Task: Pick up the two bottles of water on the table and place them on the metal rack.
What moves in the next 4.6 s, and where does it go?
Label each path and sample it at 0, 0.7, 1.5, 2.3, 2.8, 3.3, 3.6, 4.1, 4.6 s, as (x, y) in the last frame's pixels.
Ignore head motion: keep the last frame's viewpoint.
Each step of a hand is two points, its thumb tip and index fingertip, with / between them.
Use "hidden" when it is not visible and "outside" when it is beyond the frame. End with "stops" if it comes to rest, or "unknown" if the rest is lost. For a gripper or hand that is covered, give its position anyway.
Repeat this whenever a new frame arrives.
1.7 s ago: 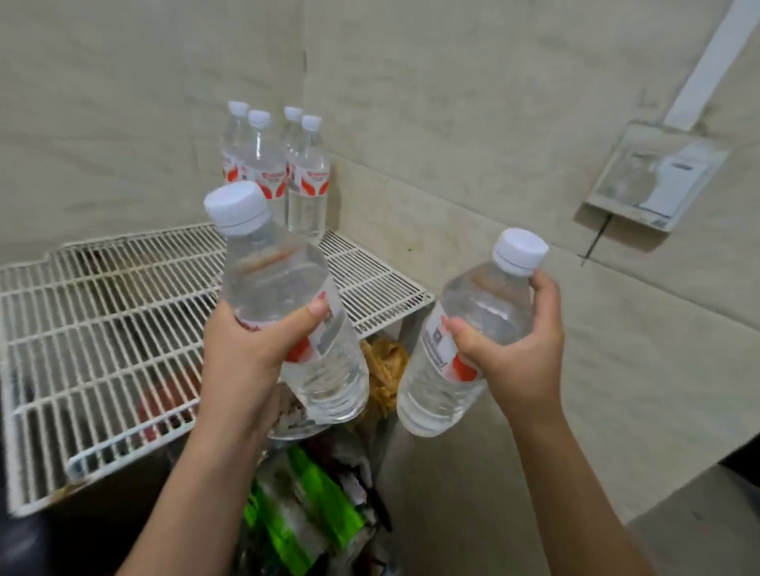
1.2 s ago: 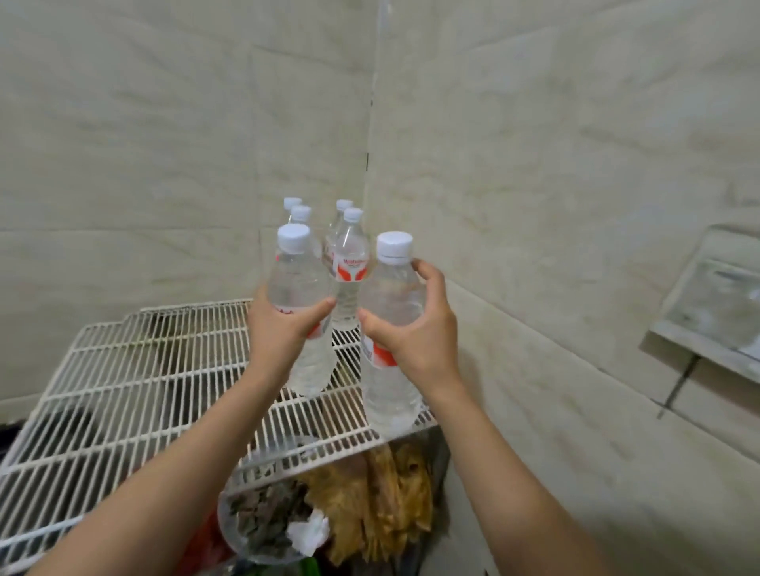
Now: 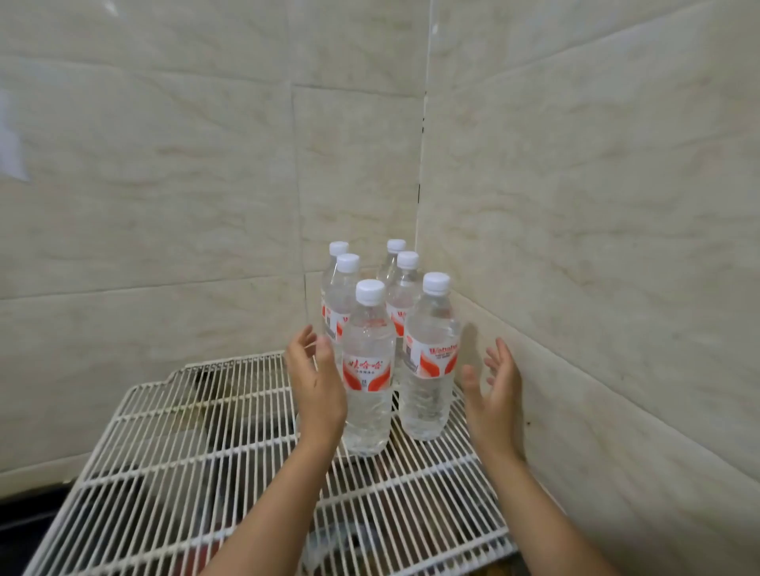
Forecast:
left hand: (331, 330)/(316, 318) outside unknown
right hand: (453, 364)/(490, 334) (292, 440)/(294, 401) unknown

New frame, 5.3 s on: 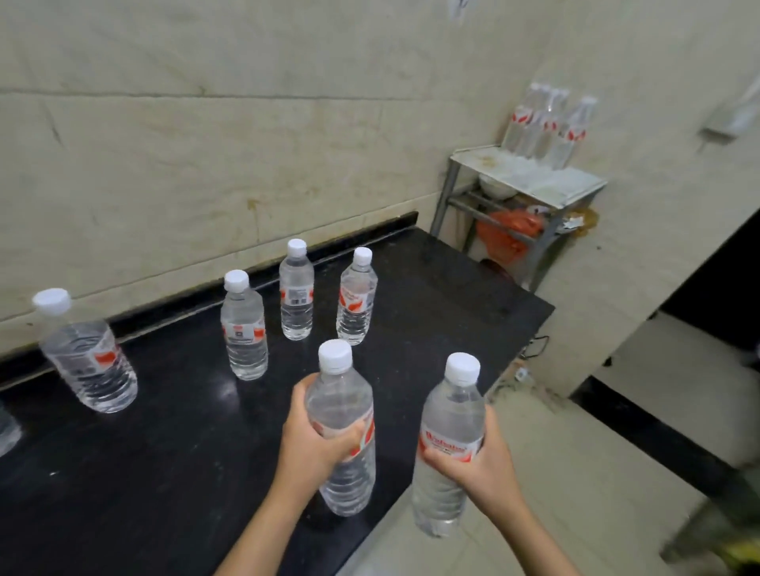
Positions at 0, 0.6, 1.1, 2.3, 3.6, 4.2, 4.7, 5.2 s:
clear water bottle with red and white label: (342, 430) (581, 415) (623, 358) (664, 197) (606, 141) (609, 139) hidden hidden
clear water bottle with red and white label: (449, 445) (702, 443) (723, 369) (695, 198) (610, 139) (620, 137) hidden hidden
left hand: (369, 433)/(338, 378) (620, 425)/(577, 373) (651, 357)/(616, 330) (676, 195)/(652, 180) (613, 140)/(594, 129) (594, 208)/(582, 203) (645, 309)/(647, 319) outside
right hand: (419, 459)/(447, 409) (674, 446)/(688, 412) (702, 371)/(714, 352) (679, 205)/(685, 193) (600, 147)/(593, 134) (608, 184)/(602, 181) (612, 253)/(594, 253) (651, 331)/(631, 321)

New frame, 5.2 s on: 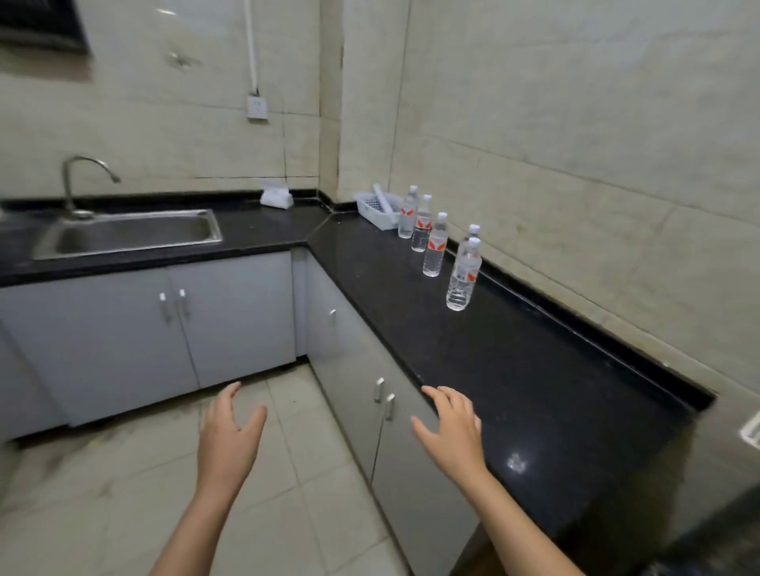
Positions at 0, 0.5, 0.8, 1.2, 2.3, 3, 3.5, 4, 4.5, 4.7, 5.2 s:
clear water bottle with red and white label: (407, 213) (407, 213) (407, 213) (407, 213) (407, 213) (407, 213) (407, 213) (409, 214) (414, 219) (409, 224) (381, 226)
clear water bottle with red and white label: (422, 223) (422, 223) (422, 223) (422, 223) (422, 223) (422, 225) (428, 237) (430, 237) (428, 236) (424, 237) (389, 248)
left hand: (260, 408)/(239, 385) (239, 367)/(221, 349) (279, 284)/(264, 269) (281, 302)/(268, 290) (287, 220)/(280, 216) (351, 201)/(351, 197) (386, 205)/(388, 201) (409, 205)/(414, 193) (407, 212)/(416, 205) (400, 216)/(411, 210) (377, 214)/(392, 208)
right hand: (411, 412)/(422, 381) (367, 343)/(377, 325) (377, 285)/(381, 271) (363, 287)/(365, 278) (353, 234)/(361, 230) (404, 206)/(426, 203) (413, 214)/(429, 213) (416, 214)/(430, 213) (416, 213)/(428, 211) (409, 213)/(425, 212) (380, 222)/(396, 220)

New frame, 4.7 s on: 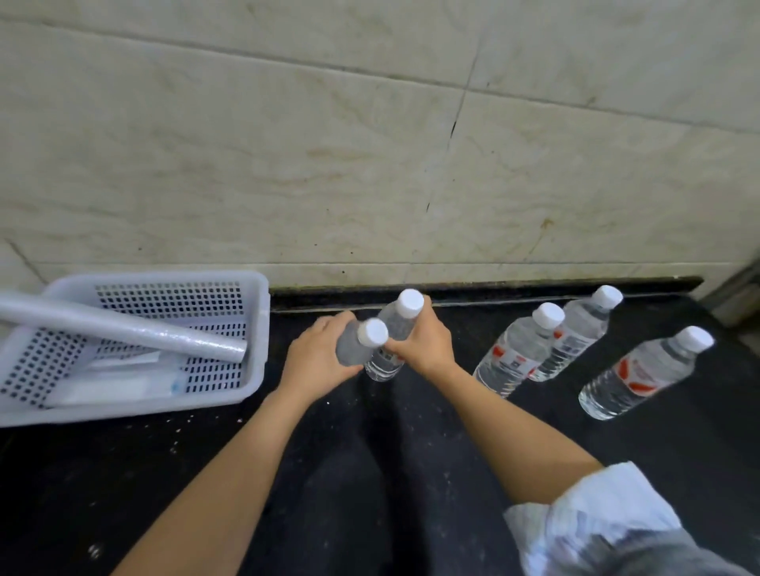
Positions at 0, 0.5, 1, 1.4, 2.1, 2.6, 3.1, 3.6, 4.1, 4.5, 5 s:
clear water bottle with red and white label: (356, 344) (407, 448) outside outside outside outside outside outside outside outside outside
clear water bottle with red and white label: (393, 336) (595, 499) outside outside outside outside outside outside outside outside outside
left hand: (366, 361)/(356, 320) (444, 462)/(426, 394) outside outside outside outside outside outside outside outside outside
right hand: (378, 337)/(403, 303) (600, 506)/(639, 461) outside outside outside outside outside outside outside outside outside

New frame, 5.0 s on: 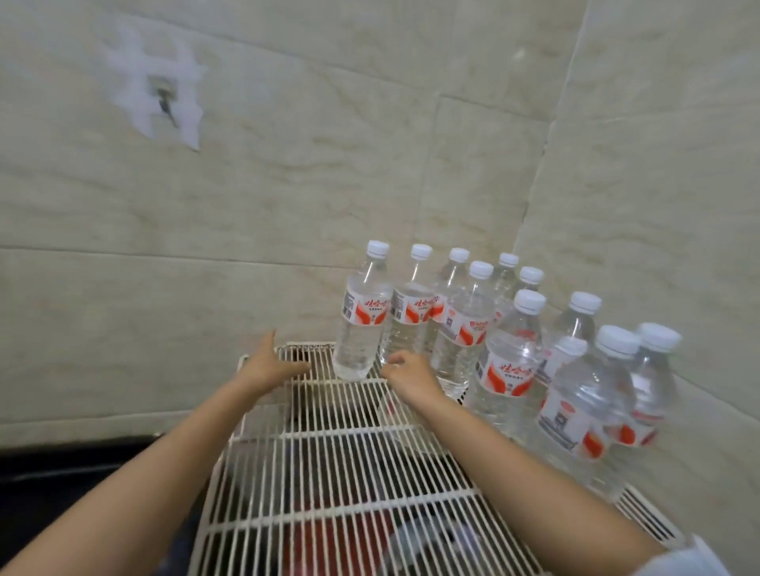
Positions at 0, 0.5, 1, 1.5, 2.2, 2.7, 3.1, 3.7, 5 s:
left hand: (312, 365)/(273, 328) outside unknown
right hand: (385, 368)/(387, 368) (261, 548)/(250, 507) unknown

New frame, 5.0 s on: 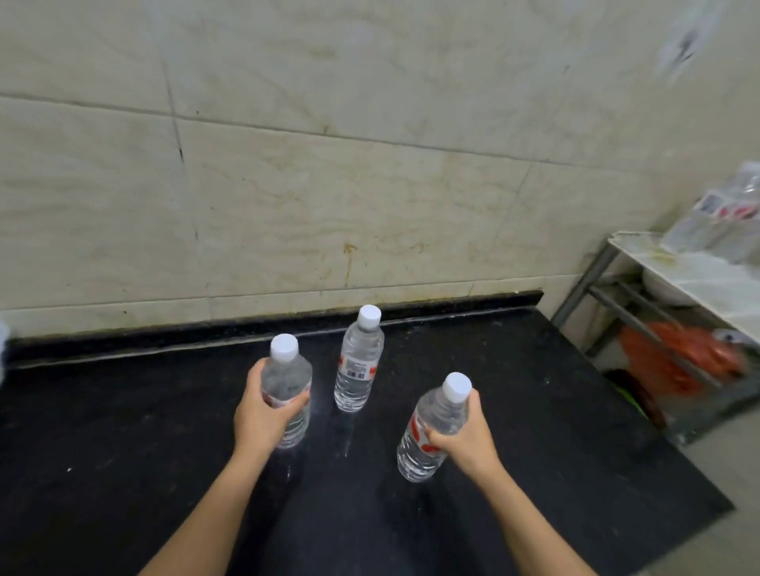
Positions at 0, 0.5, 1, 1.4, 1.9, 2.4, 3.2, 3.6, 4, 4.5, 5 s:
clear water bottle with red and white label: (286, 392) (319, 462) (495, 538) outside outside outside outside outside outside outside hidden
clear water bottle with red and white label: (431, 429) (455, 510) outside outside outside outside outside outside outside outside hidden
left hand: (312, 393)/(279, 357) (345, 474)/(322, 420) (517, 506)/(494, 478) outside outside outside outside outside/(736, 202) outside/(757, 199) (703, 253)/(669, 234) (694, 435)/(668, 442)
right hand: (421, 432)/(444, 392) (441, 523)/(473, 466) outside/(697, 557) outside outside outside outside outside outside outside (706, 299)/(691, 261)

